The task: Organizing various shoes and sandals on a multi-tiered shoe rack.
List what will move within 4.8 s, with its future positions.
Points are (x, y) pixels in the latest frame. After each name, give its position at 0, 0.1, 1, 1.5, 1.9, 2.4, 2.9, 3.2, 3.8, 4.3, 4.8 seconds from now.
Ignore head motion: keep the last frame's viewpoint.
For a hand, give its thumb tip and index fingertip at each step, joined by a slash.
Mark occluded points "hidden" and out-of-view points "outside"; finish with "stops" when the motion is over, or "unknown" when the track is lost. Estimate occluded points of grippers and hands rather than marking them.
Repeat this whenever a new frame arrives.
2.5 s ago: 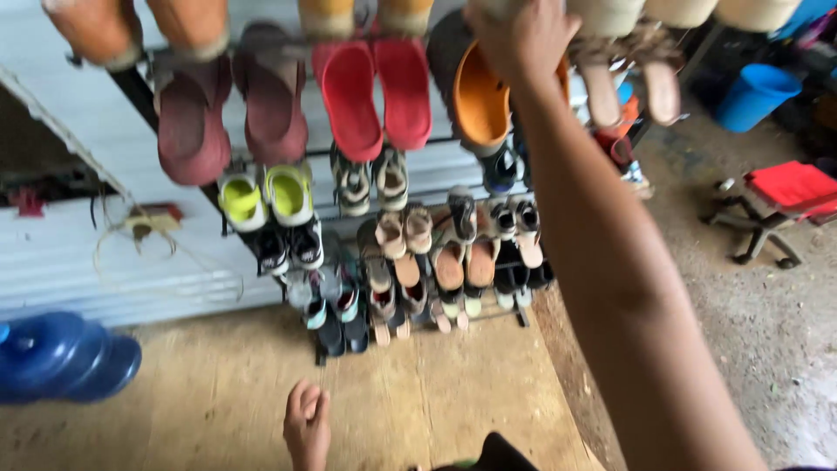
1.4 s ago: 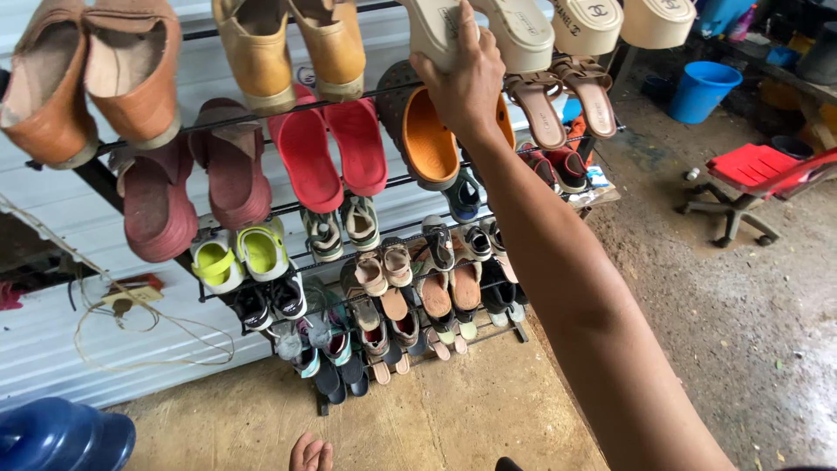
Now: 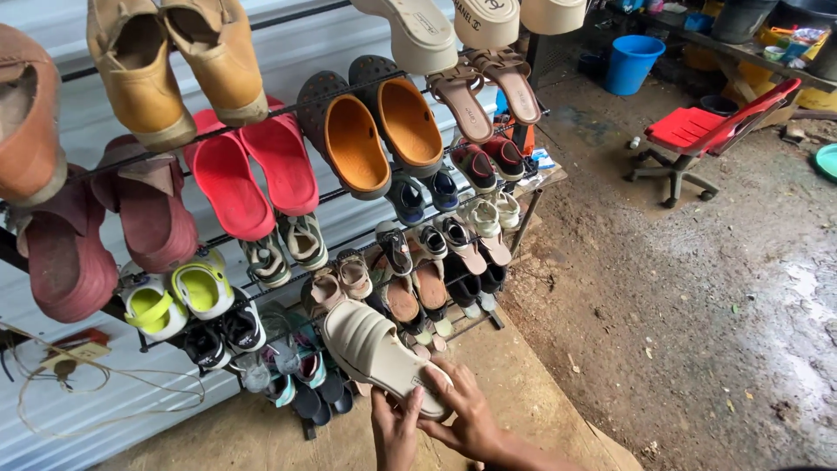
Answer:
cream ribbed slide sandal: (379, 356) (384, 361) (428, 395) (419, 389) (415, 388) (424, 386) (424, 386) (424, 386) (428, 378) (428, 374) (386, 357)
tan strappy heeled sandal (left foot): (360, 384) (360, 384) (360, 384) (360, 384) (356, 379) (356, 389) (381, 422) (385, 413) stops
tan strappy heeled sandal (right foot): (383, 372) (383, 372) (383, 372) (383, 372) (383, 372) (381, 373) (398, 408) (409, 404) (415, 406) (404, 406) (404, 406)
left hand: (416, 388)/(399, 369) (418, 390)/(401, 377) (411, 437)/(399, 442) (371, 385)/(352, 379) (370, 375)/(345, 371) (373, 392)/(350, 391) (401, 444)/(378, 435) (413, 431)/(396, 422) (425, 402)/(406, 389) (403, 392)/(385, 384) (379, 418)/(363, 414)
right hand: (418, 421)/(431, 364) (419, 424)/(430, 366) (437, 435)/(447, 403) (427, 425)/(436, 392) (399, 385)/(413, 363) (378, 379)/(389, 367) (406, 429)/(415, 421) (414, 431)/(430, 415) (433, 406)/(448, 375) (438, 401)/(446, 378) (391, 381)/(401, 355)

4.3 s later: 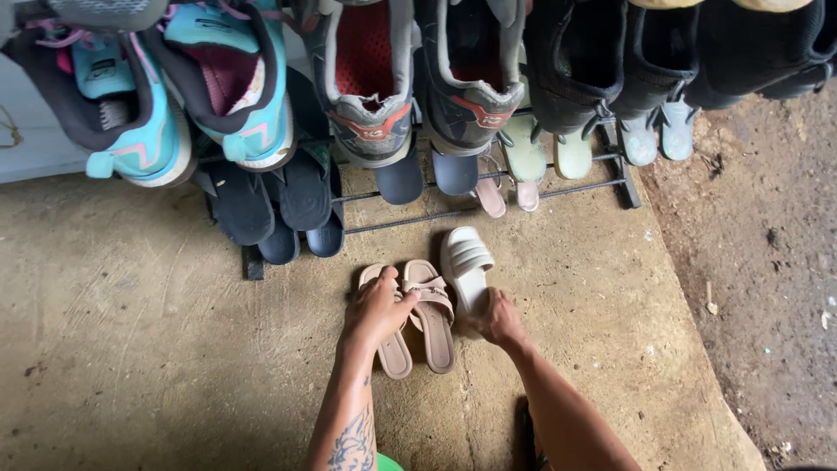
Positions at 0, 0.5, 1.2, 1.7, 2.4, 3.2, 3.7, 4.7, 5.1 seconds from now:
cream ribbed slide sandal: (467, 275) (404, 224) (357, 212) (366, 228) stops
small pink sandal (right foot): (527, 195) (527, 195) (527, 195) (527, 195) (530, 190) (613, 184) (627, 177) (617, 183) (617, 183)
small pink sandal (left foot): (489, 192) (489, 192) (489, 192) (489, 192) (489, 192) (489, 192) (489, 192) (565, 194) (566, 190)
left hand: (417, 294)/(390, 267) (357, 329)/(332, 306) (315, 372)/(284, 343) (357, 350)/(331, 315) (354, 349)/(336, 314) (349, 366)/(333, 326) (363, 362)/(347, 314) (359, 366)/(342, 320) (362, 370)/(345, 322)
right hand: (466, 320)/(490, 290) (401, 265)/(430, 229) (352, 244)/(386, 216) (434, 230)/(440, 198) (510, 192)/(517, 210) (590, 186)/(600, 190) (560, 200)/(604, 185) (542, 199)/(550, 201) (544, 208)/(558, 209)

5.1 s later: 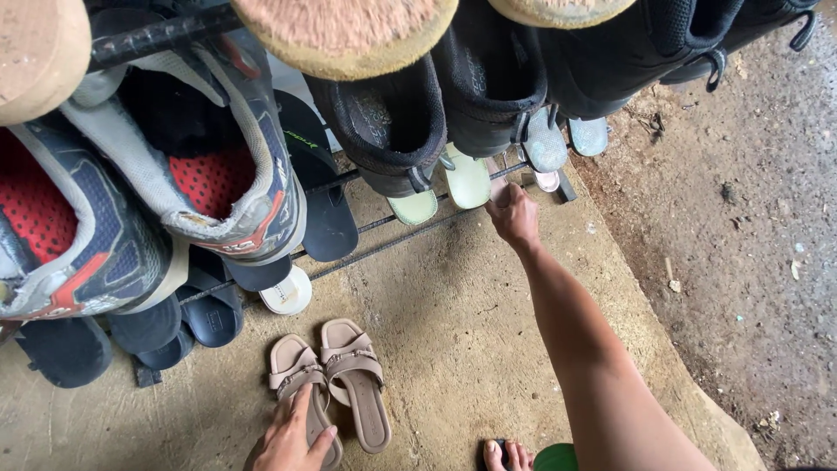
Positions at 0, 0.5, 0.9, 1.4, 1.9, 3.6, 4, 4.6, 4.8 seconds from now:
tan strappy heeled sandal (left foot): (302, 394) (302, 394) (302, 394) (315, 391) (320, 404) hidden hidden hidden hidden
small pink sandal (left foot): (498, 186) (486, 198) stops
left hand: (331, 432)/(303, 382) (329, 419)/(293, 383) (344, 412)/(309, 414) (359, 415)/(302, 409) (365, 427)/(308, 419) unknown
right hand: (487, 202)/(502, 200) (476, 215)/(507, 200) (417, 350)/(413, 322) (389, 406)/(401, 400) (381, 406)/(404, 366) outside unknown

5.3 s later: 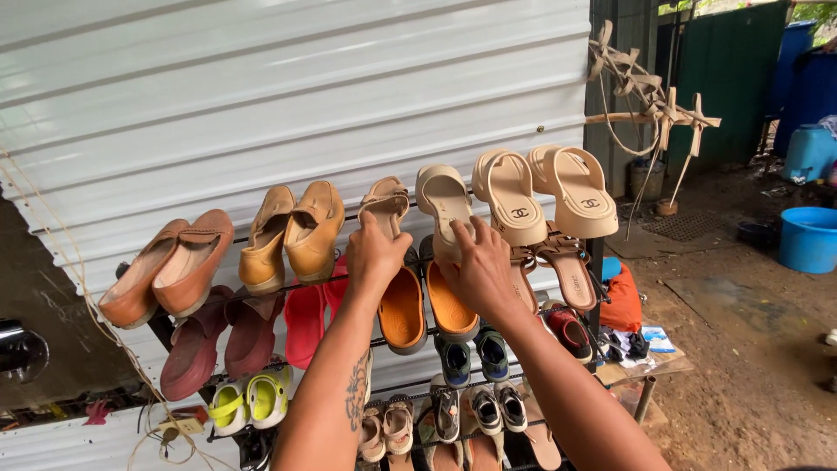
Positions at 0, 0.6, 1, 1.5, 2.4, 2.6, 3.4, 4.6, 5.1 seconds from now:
cream ribbed slide sandal: (446, 209) (447, 205) (444, 205) (444, 199) outside outside outside outside outside
tan strappy heeled sandal (left foot): (385, 213) (385, 215) (385, 215) (402, 225) stops
left hand: (404, 235)/(372, 221) (404, 265)/(376, 219) (406, 263)/(375, 217) (399, 282)/(354, 238) outside outside outside outside outside
right hand: (441, 261)/(457, 220) (438, 263)/(457, 217) (434, 261)/(455, 217) (436, 263)/(460, 222) outside outside outside outside outside

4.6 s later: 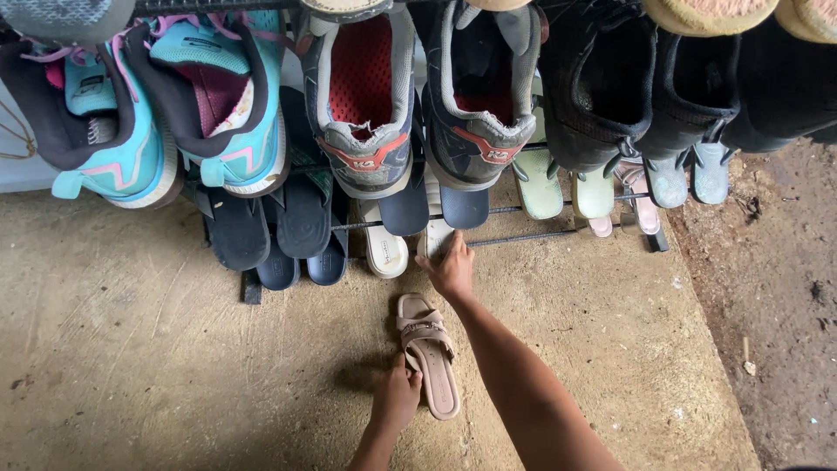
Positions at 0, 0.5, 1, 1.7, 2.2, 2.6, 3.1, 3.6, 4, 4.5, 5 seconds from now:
cream ribbed slide sandal: (437, 235) (482, 332) stops
tan strappy heeled sandal (right foot): (428, 353) (429, 353) (431, 364) outside hidden hidden hidden hidden hidden hidden hidden
left hand: (420, 373)/(402, 358) (418, 357)/(413, 359) (415, 368)/(413, 369) outside unknown
right hand: (417, 260)/(463, 227) (444, 283)/(469, 272) (449, 326)/(447, 332) outside unknown

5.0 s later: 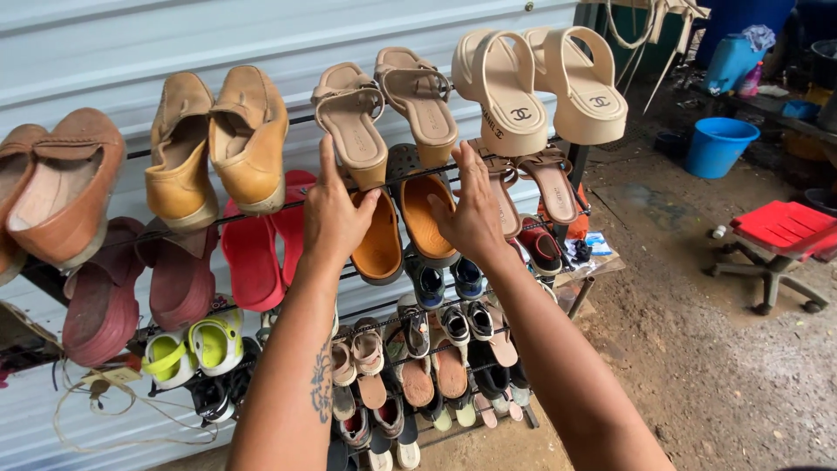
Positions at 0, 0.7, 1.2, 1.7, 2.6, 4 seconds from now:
left hand: (378, 191)/(323, 132) (381, 253)/(312, 219) (388, 387)/(346, 361) (399, 416)/(382, 394) (443, 382)/(429, 369) (222, 291)/(169, 277)
right hand: (434, 198)/(469, 140) (436, 208)/(468, 146) (458, 242)/(494, 194) (477, 282)/(496, 249) (494, 245)/(508, 222) (508, 251)/(514, 238)

